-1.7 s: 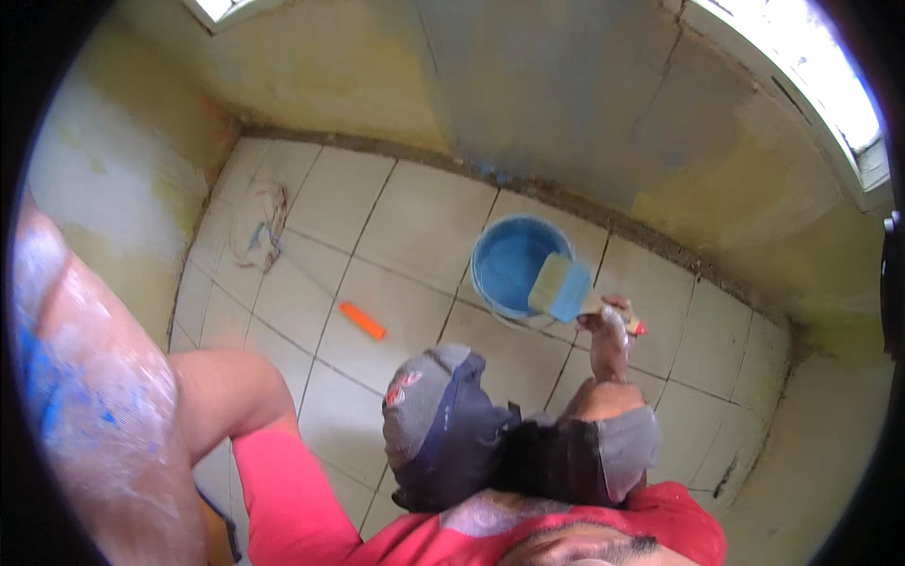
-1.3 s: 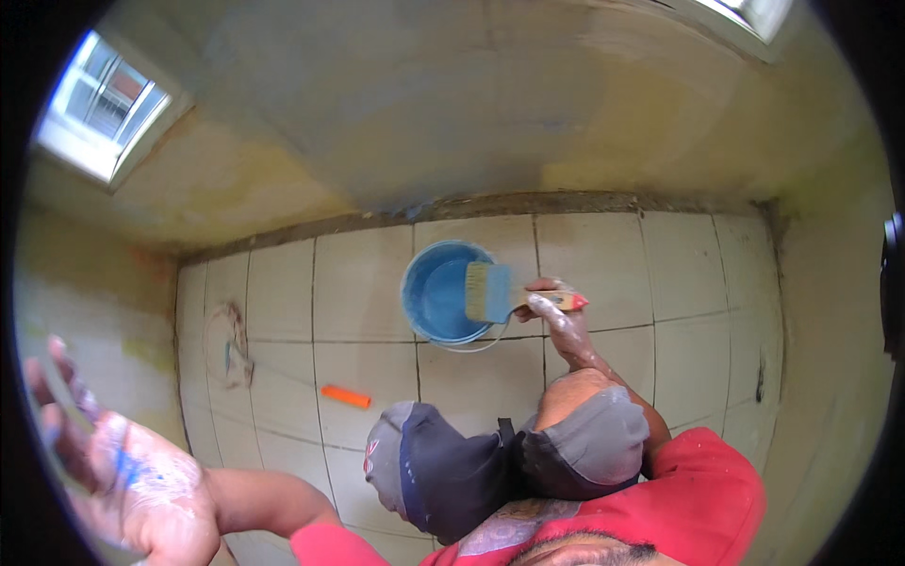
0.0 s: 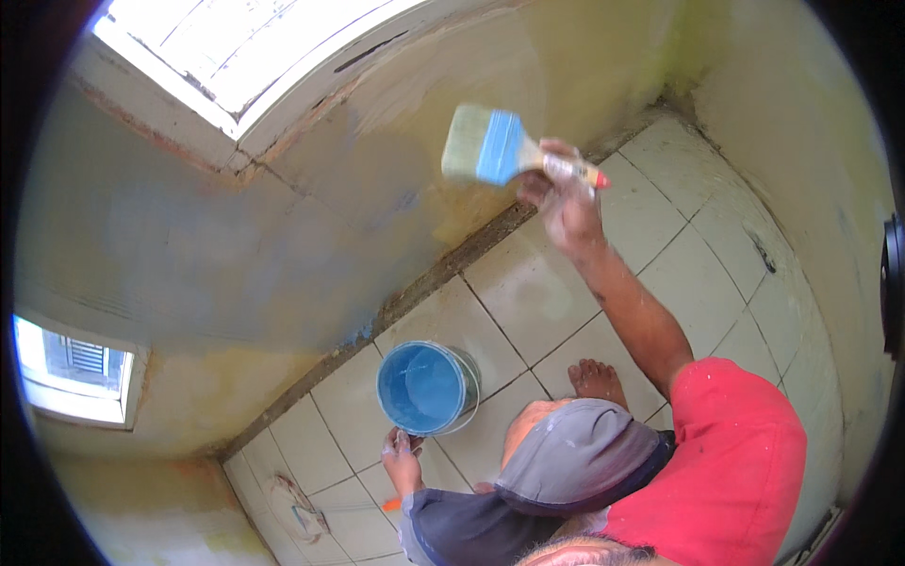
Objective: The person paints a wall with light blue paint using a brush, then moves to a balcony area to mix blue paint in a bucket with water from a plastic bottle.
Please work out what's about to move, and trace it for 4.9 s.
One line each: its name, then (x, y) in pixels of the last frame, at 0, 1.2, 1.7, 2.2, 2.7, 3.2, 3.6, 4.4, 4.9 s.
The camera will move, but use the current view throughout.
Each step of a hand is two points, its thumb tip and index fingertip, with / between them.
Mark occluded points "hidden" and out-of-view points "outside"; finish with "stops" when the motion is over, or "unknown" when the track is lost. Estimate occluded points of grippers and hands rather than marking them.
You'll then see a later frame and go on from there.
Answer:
wide paintbrush with blue band: (512, 151) (514, 105) (515, 104) (505, 94) (518, 130) (543, 183) (549, 76) (429, 367) (414, 388)
left hand: (401, 432)/(399, 427) (405, 431)/(402, 428) (406, 430)/(404, 426) (407, 431)/(405, 428) (408, 431)/(405, 429) (409, 432)/(405, 429) (410, 433)/(407, 430) (415, 428)/(410, 425) (419, 422)/(415, 422)
right hand: (552, 165)/(545, 144) (545, 114)/(534, 106) (544, 118)/(539, 113) (540, 109)/(529, 105) (540, 119)/(535, 120) (564, 182)/(560, 182) (578, 88)/(573, 78) (446, 357)/(439, 344) (418, 393)/(422, 382)

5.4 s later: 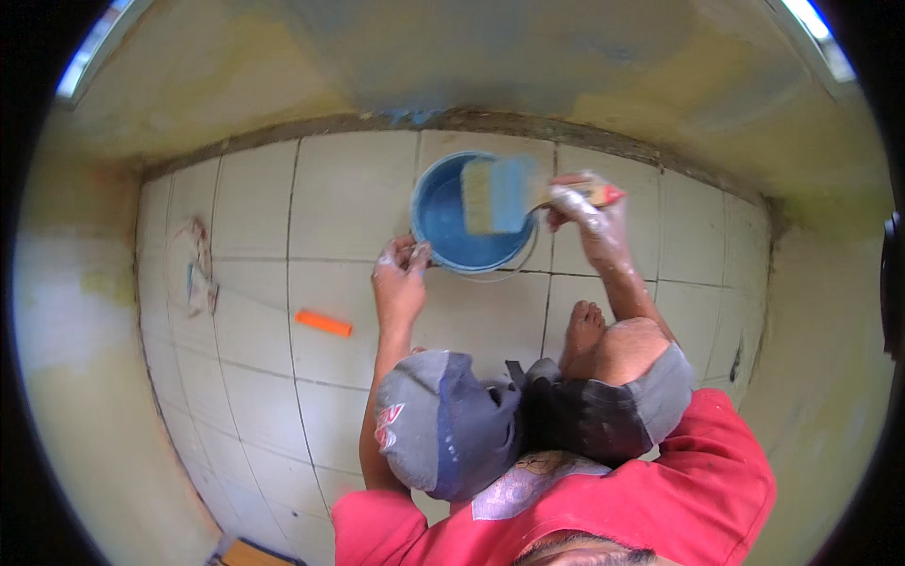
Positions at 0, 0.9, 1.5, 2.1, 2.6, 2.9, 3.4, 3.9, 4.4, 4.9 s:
wide paintbrush with blue band: (523, 194) (757, 66) (741, 78) (731, 25) (704, 29) (749, 48) (771, 90) (705, 102) (675, 109) (842, 112)
left hand: (422, 246)/(414, 241) (404, 247)/(396, 241) stops
right hand: (551, 189)/(550, 185) (765, 111)/(763, 96) (754, 120)/(747, 102) (736, 77)/(734, 60) (712, 75)/(706, 60) (751, 101)/(748, 84) (769, 139)/(767, 122) (715, 108)/(706, 102) (690, 131)/(682, 124) unknown

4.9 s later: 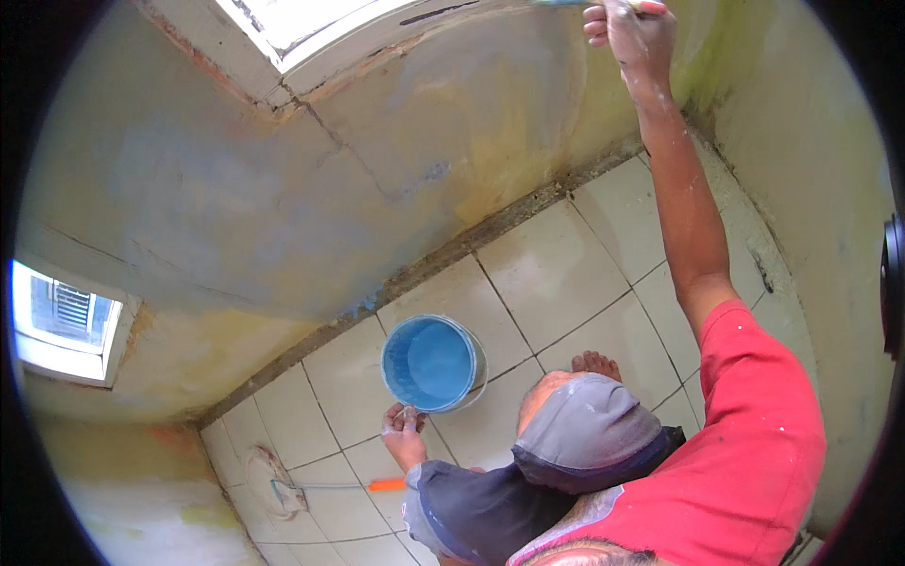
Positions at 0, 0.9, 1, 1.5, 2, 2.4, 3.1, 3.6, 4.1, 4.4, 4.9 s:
wide paintbrush with blue band: (594, 3) (286, 157) (292, 128) (517, 4) (275, 129) (299, 110) (440, 39) outside outside (658, 1) (630, 29)
right hand: outside (276, 130)/(297, 136) (295, 110)/(308, 112) outside/(531, 2) (273, 109)/(295, 107) (297, 87)/(328, 90) (442, 26)/(457, 27) outside outside outside (651, 27)/(650, 29)

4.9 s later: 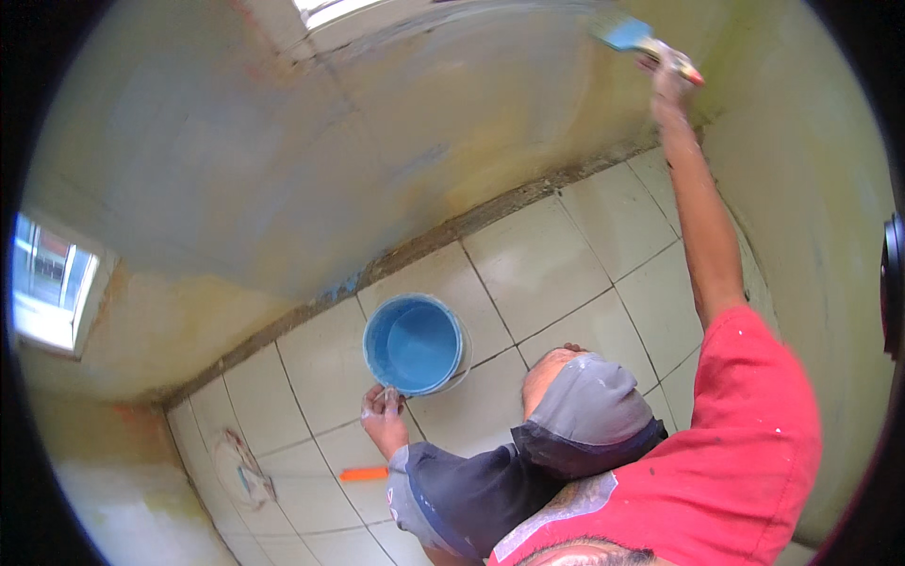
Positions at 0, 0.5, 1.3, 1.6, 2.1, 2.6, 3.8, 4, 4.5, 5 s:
wide paintbrush with blue band: (636, 40) (431, 300) (405, 337) (431, 315) (455, 299) (474, 319) (506, 168) (504, 123) (257, 110) (525, 146)
cigarette: hidden hidden (391, 385) (393, 386) (388, 394) (384, 400) (382, 405) (382, 397) stops
right hand: (656, 40)/(654, 42) (448, 292)/(444, 280) (404, 334)/(412, 324) (430, 303)/(440, 299) (470, 280)/(475, 281) (524, 309)/(511, 308) (524, 192)/(520, 209) (515, 149)/(510, 165) (282, 147)/(287, 153) (531, 160)/(527, 176)

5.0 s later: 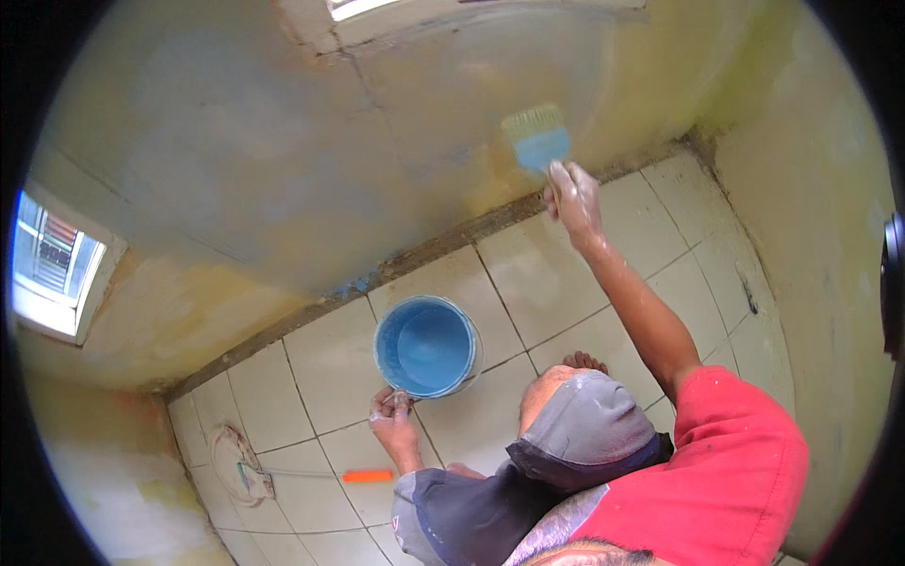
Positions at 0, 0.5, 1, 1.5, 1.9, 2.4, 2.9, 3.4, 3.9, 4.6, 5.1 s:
wide paintbrush with blue band: (544, 153) (530, 207) (523, 156) (511, 179) (497, 195) (498, 204) (491, 226) (501, 194) (480, 240) (520, 216) (480, 148)
right hand: (551, 167)/(545, 183) (526, 217)/(532, 227) (532, 171)/(530, 190) (525, 199)/(521, 211) (511, 207)/(509, 219) (505, 222)/(504, 230) (496, 229)/(493, 236) (510, 210)/(506, 221) (481, 241)/(479, 252) (523, 225)/(519, 232) (504, 177)/(497, 190)

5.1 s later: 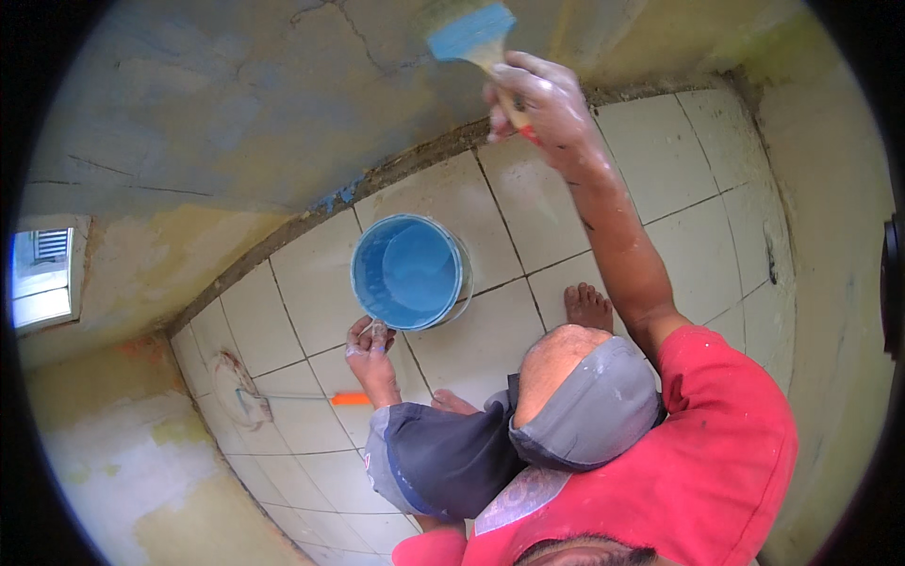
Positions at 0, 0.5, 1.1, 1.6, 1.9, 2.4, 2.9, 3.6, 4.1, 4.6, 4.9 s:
wide paintbrush with blue band: (477, 40) (552, 83) (595, 72) (593, 8) (572, 49) (592, 62) (611, 39) (629, 50) (524, 200) (532, 181) (609, 187)
blue paint bucket: (409, 272) (409, 272) (409, 272) (409, 272) (409, 272) (409, 272) (409, 272) (409, 272) (409, 272) (365, 264) (345, 261)
left hand: (379, 322)/(370, 318) (378, 323)/(370, 320) (375, 322)/(367, 318) (371, 322)/(363, 318) (369, 319)/(362, 316) (365, 319)/(359, 315) (364, 319)/(358, 315) (366, 313)/(360, 308) (389, 315)/(403, 318) (327, 299)/(335, 294) (327, 281)/(337, 277)
right hand: (508, 75)/(498, 91) (566, 94)/(562, 103) (610, 94)/(603, 103) (615, 28)/(607, 40) (583, 71)/(582, 88) (606, 82)/(608, 96) (629, 70)/(626, 83) (643, 83)/(637, 83) (532, 231)/(548, 212) (538, 214)/(552, 201) (616, 227)/(625, 219)

